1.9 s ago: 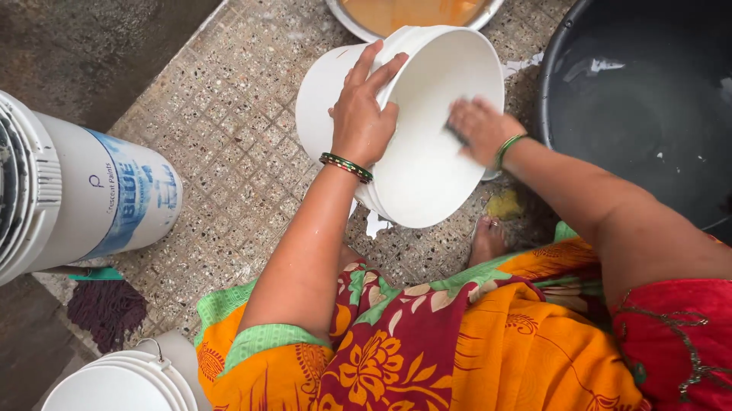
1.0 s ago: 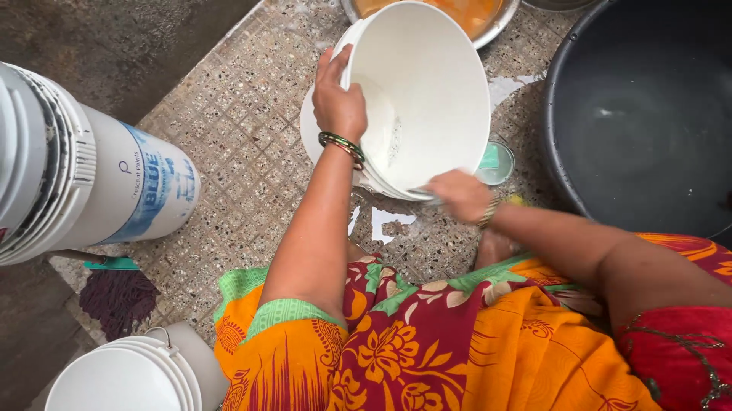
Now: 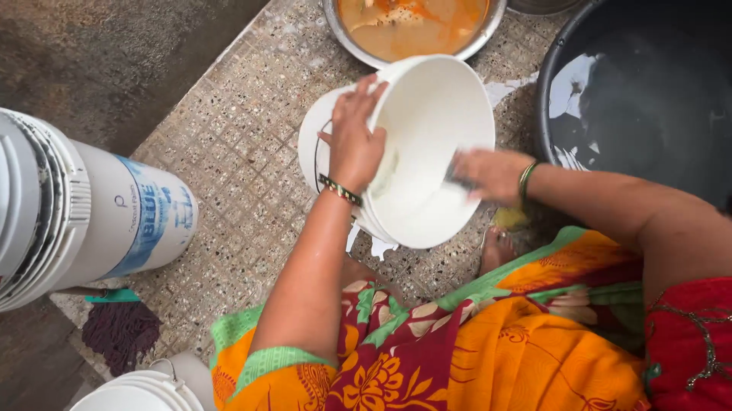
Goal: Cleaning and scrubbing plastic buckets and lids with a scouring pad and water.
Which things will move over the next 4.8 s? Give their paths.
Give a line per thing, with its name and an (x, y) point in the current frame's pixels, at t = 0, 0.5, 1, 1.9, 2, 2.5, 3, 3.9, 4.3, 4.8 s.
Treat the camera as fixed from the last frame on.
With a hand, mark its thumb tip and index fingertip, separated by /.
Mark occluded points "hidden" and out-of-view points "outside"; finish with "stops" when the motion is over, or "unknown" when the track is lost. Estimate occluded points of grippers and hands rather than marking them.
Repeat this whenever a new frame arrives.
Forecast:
white plastic bucket: (403, 148) (407, 123) (405, 121) (409, 146) (404, 148) (389, 165) (387, 162) (383, 145) (380, 151) (378, 153)
gray-green scouring pad: (460, 172) hidden hidden hidden (424, 182) (436, 198) (440, 196) (389, 200) (385, 171) (392, 190)
left hand: (376, 138)/(383, 90) (386, 132)/(397, 84) (384, 133)/(400, 86) (398, 141)/(418, 93) (391, 142)/(408, 96) (368, 142)/(378, 98) (362, 138)/(368, 94) (349, 124)/(340, 83) (357, 122)/(331, 83) (358, 120)/(341, 83)
right hand: (457, 202)/(444, 170) (396, 188)/(378, 174) (371, 219)/(365, 211) (378, 238)/(370, 230) (420, 212)/(404, 192) (426, 227)/(415, 203) (428, 220)/(424, 202) (391, 207)/(401, 196) (384, 189)/(396, 187) (389, 200)/(402, 196)

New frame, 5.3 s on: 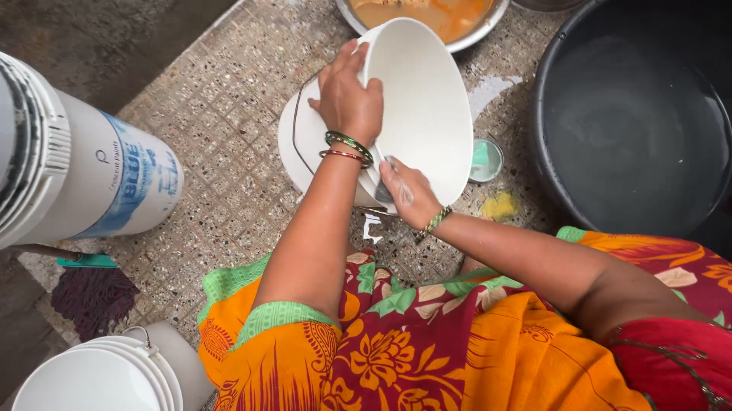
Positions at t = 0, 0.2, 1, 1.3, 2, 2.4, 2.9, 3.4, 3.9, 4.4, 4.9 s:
white plastic bucket: (389, 119) (387, 129) (389, 109) (383, 111) (390, 105) (393, 102) (387, 117) (388, 134) (391, 136) (379, 119) (369, 119)
gray-green scouring pad: (385, 178) (433, 184) hidden hidden hidden hidden (408, 116) (435, 137) (451, 142) (416, 195) (419, 186)
left hand: (369, 88)/(362, 51) (374, 99)/(379, 61) (373, 107)/(387, 66) (373, 108)/(386, 64) (372, 105)/(387, 60) (378, 105)/(396, 60) (379, 109)/(393, 69) (373, 108)/(388, 68) (371, 106)/(382, 67) (340, 91)/(336, 53) (316, 102)/(307, 60)
right hand: (386, 185)/(390, 187) (437, 202)/(417, 181) (361, 163)/(356, 142) (372, 168)/(366, 156) (377, 143)/(375, 123) (382, 122)/(371, 110) (416, 166)/(398, 138) (432, 191)/(420, 159) (446, 194)/(434, 160) (408, 210)/(401, 194) (419, 198)/(413, 190)

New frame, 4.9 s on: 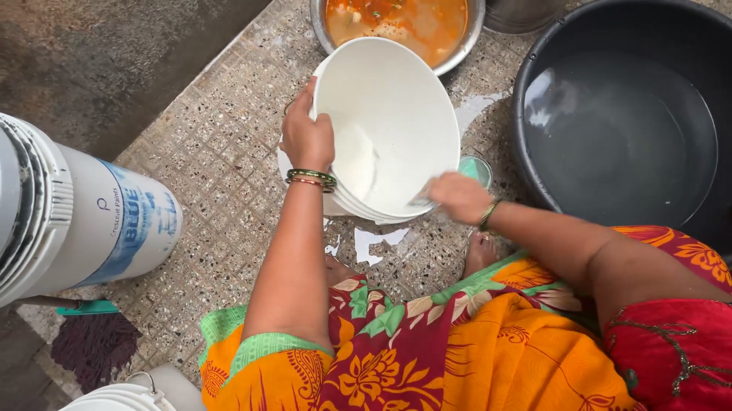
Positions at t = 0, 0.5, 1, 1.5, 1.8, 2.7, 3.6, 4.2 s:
white plastic bucket: (375, 132) (392, 137) (397, 124) (394, 120) (396, 120) (396, 134) (380, 127) (385, 126)
gray-green scouring pad: (424, 195) (430, 184) (388, 173) (391, 152) (393, 141) (420, 118) (389, 205) (430, 193)
left hand: (324, 118)/(315, 79) (368, 125)/(378, 83) (375, 128)/(392, 85) (371, 127)/(389, 84) (373, 126)/(388, 82) (378, 124)/(391, 81) (330, 111)/(324, 75) (342, 115)/(331, 76)
right hand: (425, 207)/(418, 199) (431, 203)/(414, 186) (381, 190)/(368, 171) (359, 198)/(350, 182) (393, 170)/(384, 140) (432, 159)/(409, 133) (389, 202)/(385, 189) (426, 200)/(418, 198)

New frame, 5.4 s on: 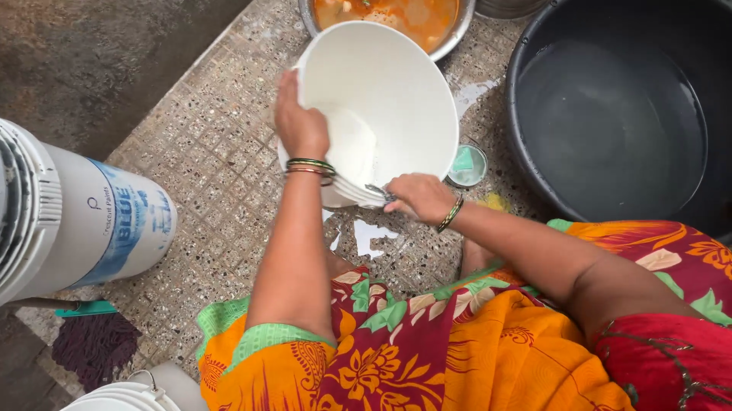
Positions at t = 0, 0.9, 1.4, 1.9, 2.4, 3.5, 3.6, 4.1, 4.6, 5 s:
white plastic bucket: (371, 116) (334, 133) (345, 140) (405, 155) stops
gray-green scouring pad: (382, 193) (456, 157) (463, 120) (389, 159) (431, 208) (388, 165) (398, 224) (394, 178) (419, 174) (424, 161)
left hand: (298, 114)/(289, 72) (252, 141)/(240, 115) (267, 149)/(257, 118) (327, 145)/(324, 121) (334, 145)/(332, 118) stops
right hand: (393, 197)/(397, 189) (454, 158)/(453, 157) (472, 117)/(469, 116) (410, 172)/(394, 156) (432, 203)/(425, 206) (390, 181)/(392, 166) (410, 222)/(395, 214) (397, 190)/(389, 181) (416, 187)/(414, 176) (428, 184)/(414, 167)

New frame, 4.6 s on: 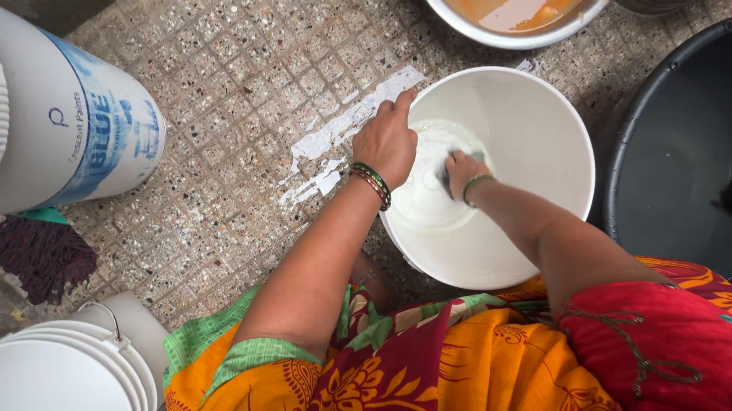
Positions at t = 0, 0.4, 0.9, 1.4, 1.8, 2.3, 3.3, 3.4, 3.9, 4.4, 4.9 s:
white plastic bucket: (483, 178) (483, 180) (479, 180) (487, 182) (485, 186) (488, 182) (498, 171) (497, 172) (498, 170) (502, 172) (497, 164)
gray-green scouring pad: (455, 169) (464, 153) (453, 175) (441, 164) (444, 160) (477, 162) (466, 143) (462, 142) (463, 131) (436, 146) (407, 161)
left hand: (404, 132)/(409, 95) (402, 131)/(408, 94) (405, 129)/(407, 93) (404, 128)/(410, 93) (411, 119)/(415, 82) (417, 114)/(420, 75) (423, 107)/(427, 72) (423, 108)/(427, 72) (425, 103)/(429, 67) (431, 108)/(435, 71) (423, 103)/(427, 67)
right hand: (447, 183)/(448, 168) (458, 181)/(450, 155) (442, 188)/(438, 171) (438, 180)/(431, 167) (440, 176)/(428, 168) (462, 191)/(464, 162) (460, 206)/(452, 158) (455, 205)/(446, 160) (450, 191)/(444, 143) (428, 200)/(423, 164) (415, 195)/(406, 162)

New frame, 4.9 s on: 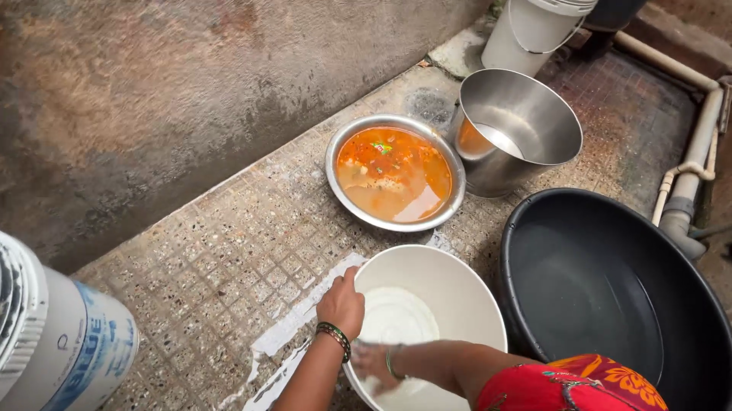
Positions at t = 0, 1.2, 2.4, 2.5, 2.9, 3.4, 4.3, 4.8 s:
gray-green scouring pad: (358, 352) (359, 377) (362, 381) (372, 375) (411, 356) (413, 317) (383, 328) (401, 349)
right hand: (372, 385)/(357, 353) (368, 388)/(350, 376) (367, 391)/(362, 391) (365, 365)/(360, 363) (382, 374)/(397, 348) (431, 354)/(410, 330) (394, 374)/(376, 345) (403, 394)/(391, 350)

